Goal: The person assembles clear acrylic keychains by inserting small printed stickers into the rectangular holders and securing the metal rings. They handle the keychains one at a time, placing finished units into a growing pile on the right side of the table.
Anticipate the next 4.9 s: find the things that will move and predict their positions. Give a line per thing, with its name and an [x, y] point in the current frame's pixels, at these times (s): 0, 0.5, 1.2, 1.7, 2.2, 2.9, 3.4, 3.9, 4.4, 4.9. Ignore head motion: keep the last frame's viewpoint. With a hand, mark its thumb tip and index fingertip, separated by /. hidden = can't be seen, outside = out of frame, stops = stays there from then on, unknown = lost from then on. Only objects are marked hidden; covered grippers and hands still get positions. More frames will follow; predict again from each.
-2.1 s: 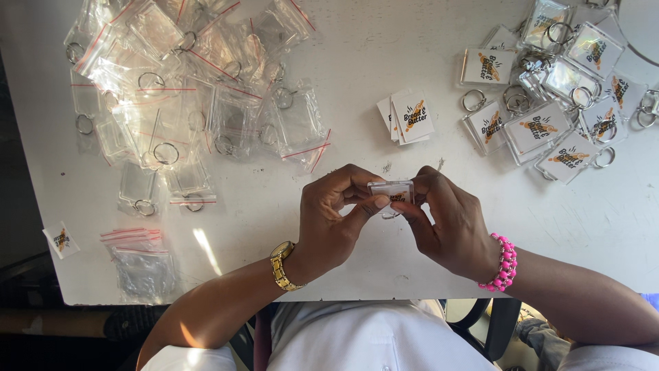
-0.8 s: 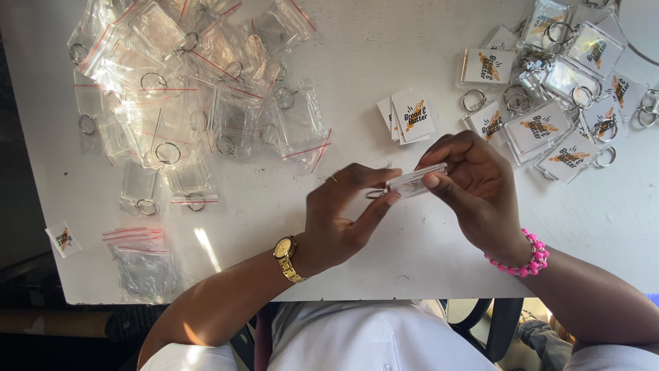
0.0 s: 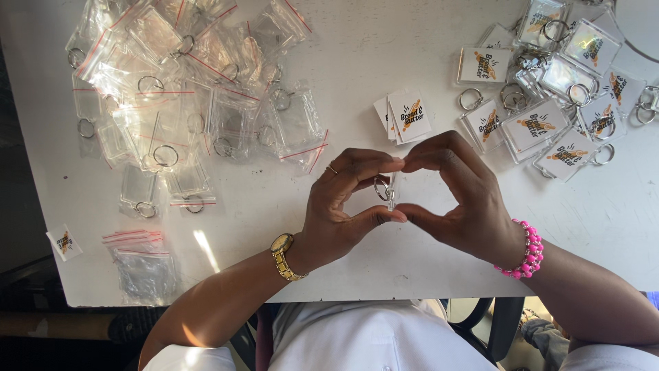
acrylic keychain with ring and printed insert: [391, 190] [400, 196] [399, 195] [398, 189] [384, 173] [399, 188] [400, 181] [399, 185] [392, 177] [398, 180]
clear acrylic cover plate: [393, 190] [402, 196] [401, 195] [402, 190] [439, 207] [400, 189] [400, 182] [399, 186] [392, 177] [398, 180]
left hand: [404, 216]/[398, 164] [405, 218]/[407, 173] [407, 216]/[397, 176] [404, 217]/[399, 170] [365, 182]/[376, 141] [382, 188]/[383, 157] [391, 196]/[383, 165] [389, 196]/[381, 181] [380, 178]/[374, 163] [385, 189]/[381, 163]
right hand: [392, 209]/[405, 165] [390, 224]/[418, 182] [389, 216]/[408, 176] [397, 218]/[419, 180] [421, 212]/[462, 203] [405, 200]/[416, 186] [408, 191]/[414, 176] [403, 196]/[418, 188] [397, 197]/[397, 177] [399, 200]/[409, 182]

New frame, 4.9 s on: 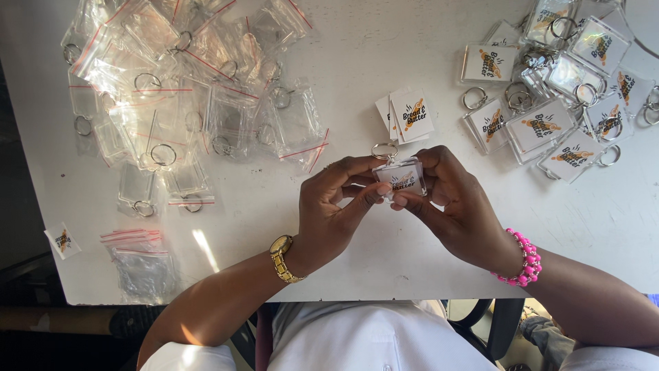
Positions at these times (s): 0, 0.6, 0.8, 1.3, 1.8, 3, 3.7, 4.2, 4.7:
acrylic keychain with ring and printed insert: [399, 179] [397, 178] [399, 178] [396, 174] [389, 179] [399, 179] [383, 166] [375, 170] [378, 164]
clear acrylic cover plate: [399, 179] [397, 178] [399, 178] [397, 175] [398, 178] [413, 191] [439, 176] [421, 155] [407, 179]
left hand: [386, 189]/[382, 162] [383, 186]/[379, 159] [385, 189]/[381, 162] [387, 192]/[380, 172] [391, 197]/[369, 202] [394, 191]/[399, 156] [385, 183]/[371, 148] [390, 182]/[370, 148] [362, 164]/[363, 144]
right hand: [400, 200]/[411, 182] [412, 190]/[407, 176] [413, 188]/[403, 174] [412, 174]/[423, 174] [396, 193]/[419, 161] [392, 194]/[410, 188] [430, 198]/[435, 189] [420, 175]/[411, 169] [398, 195]/[412, 191]

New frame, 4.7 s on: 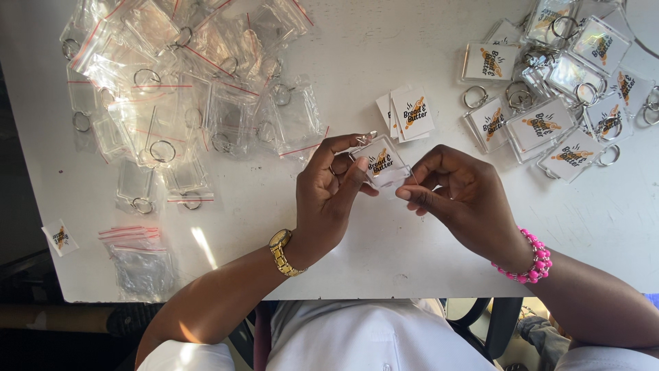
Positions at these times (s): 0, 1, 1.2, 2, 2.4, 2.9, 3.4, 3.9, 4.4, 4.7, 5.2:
acrylic keychain with ring and printed insert: [380, 162] [394, 181] [393, 180] [393, 177] [396, 180] [397, 180] [398, 174] [393, 172] [388, 188] stops
clear acrylic cover plate: [409, 177] [396, 182] [394, 180] [393, 177] [396, 180] [397, 180] [398, 174] [393, 172] [390, 189] stops
left hand: [364, 161]/[365, 141] [372, 186]/[380, 163] [374, 185]/[377, 166] [369, 184]/[372, 167] [369, 187]/[379, 167] [367, 184]/[378, 165] [391, 194]/[381, 156] [380, 184]/[382, 152] [388, 194]/[390, 183] [385, 191]/[390, 181] [389, 192]/[395, 183]
right hand: [400, 193]/[414, 188] [398, 196]/[421, 189] [400, 196]/[418, 189] [409, 190]/[419, 186] [414, 190]/[412, 196] [416, 184]/[413, 200] [425, 180]/[415, 191] [411, 182]/[404, 191] [397, 201]/[402, 206] [395, 200]/[402, 190] [400, 202]/[413, 198]

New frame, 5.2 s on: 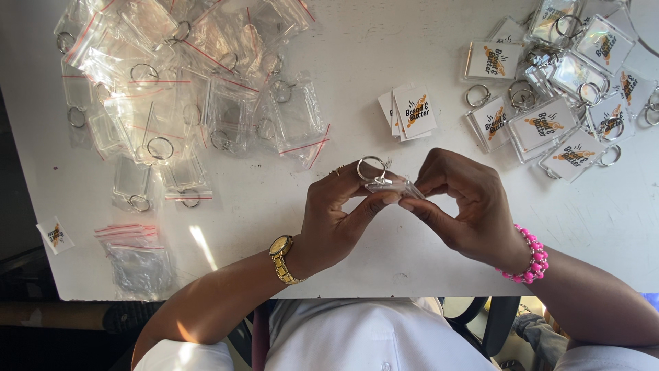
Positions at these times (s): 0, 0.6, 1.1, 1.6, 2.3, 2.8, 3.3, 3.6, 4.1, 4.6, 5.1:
acrylic keychain with ring and printed insert: [393, 189] [400, 184] [395, 180] [403, 188] [399, 177] [403, 188] [396, 175] [397, 179] [408, 195] [411, 204] [411, 210]
clear acrylic cover plate: [394, 190] [400, 184] [397, 180] [405, 188] [401, 178] [406, 189] [415, 193] [414, 191] [410, 196] [412, 205] [412, 211]
left hand: [391, 191]/[397, 183] [387, 192]/[407, 156] [402, 205]/[403, 154] [406, 210]/[410, 162] [399, 198]/[404, 150] [404, 205]/[413, 162] [393, 195]/[400, 149] [388, 199]/[408, 150] [400, 213]/[420, 167] [404, 223]/[426, 180] [403, 231]/[424, 188]
right hand: [401, 201]/[414, 198] [412, 180]/[409, 180] [399, 197]/[412, 158] [399, 213]/[416, 196] [390, 202]/[407, 159] [393, 207]/[417, 170] [415, 205]/[434, 187] [410, 207]/[431, 182] [406, 210]/[421, 185] [406, 216]/[416, 210] [412, 225]/[433, 212]

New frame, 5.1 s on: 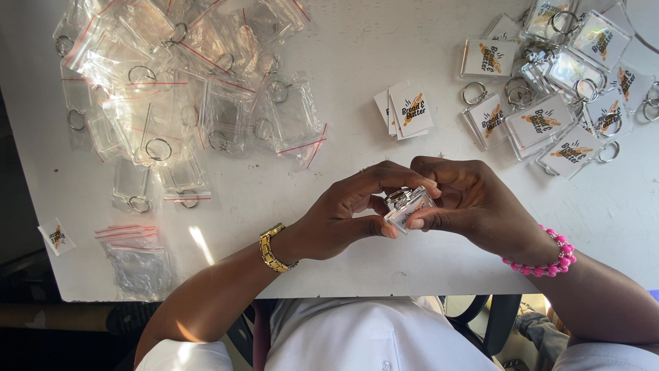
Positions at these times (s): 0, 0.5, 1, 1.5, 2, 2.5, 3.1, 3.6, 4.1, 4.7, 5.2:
acrylic keychain with ring and printed insert: [408, 208] [400, 202] [404, 199] [405, 201] [406, 203] [407, 208] [412, 182] [408, 181] [413, 180] [407, 190] [408, 178]
clear acrylic cover plate: [409, 209] [401, 202] [405, 200] [406, 202] [407, 204] [408, 209] [414, 183] [411, 182] [414, 180] [408, 191] [409, 179]
left hand: [399, 229]/[420, 186] [386, 220]/[414, 174] [397, 223]/[418, 178] [397, 224]/[414, 176] [400, 227]/[422, 181] [400, 229]/[420, 183] [392, 187]/[394, 171] [392, 187]/[383, 160] [393, 190]/[394, 174] [397, 198]/[397, 188] [392, 187]/[389, 174]
right hand: [410, 224]/[430, 211] [422, 202]/[417, 190] [416, 202]/[419, 187] [416, 201]/[409, 191] [415, 206]/[418, 195] [416, 212]/[417, 201] [405, 189]/[424, 179] [402, 184]/[417, 176] [413, 189]/[422, 178] [405, 198]/[412, 194] [401, 189]/[403, 172]

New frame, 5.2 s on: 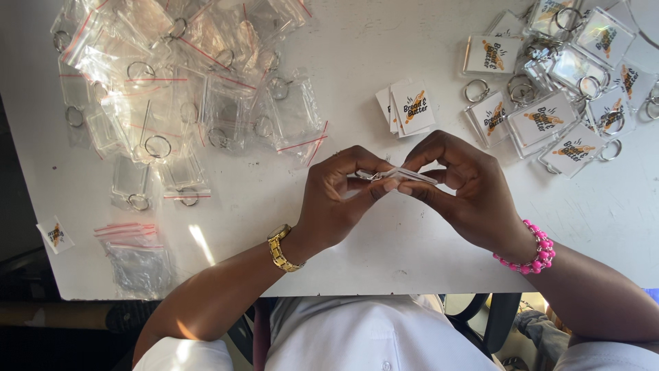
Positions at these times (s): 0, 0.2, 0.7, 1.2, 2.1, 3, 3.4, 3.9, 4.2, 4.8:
acrylic keychain with ring and printed insert: [410, 176] [407, 175] [410, 170] [388, 169] [405, 171] [409, 193] [396, 184] [400, 190] [393, 174] [398, 178]
clear acrylic cover plate: [411, 177] [407, 176] [409, 171] [388, 169] [405, 171] [410, 193] [397, 184] [402, 190] [414, 190] [409, 185]
left hand: [393, 185]/[391, 172] [384, 179]/[381, 167] [387, 177]/[387, 167] [369, 162]/[370, 163] [381, 177]/[380, 168] [412, 225]/[412, 166] [407, 212]/[405, 149] [405, 209]/[411, 157] [394, 196]/[401, 149] [381, 184]/[400, 148]
right hand: [403, 187]/[405, 170] [402, 199]/[413, 169] [414, 176]/[416, 164] [393, 199]/[409, 153] [411, 191]/[439, 137] [416, 183]/[404, 172] [394, 204]/[410, 160] [395, 218]/[412, 172] [408, 203]/[429, 187] [400, 196]/[429, 188]

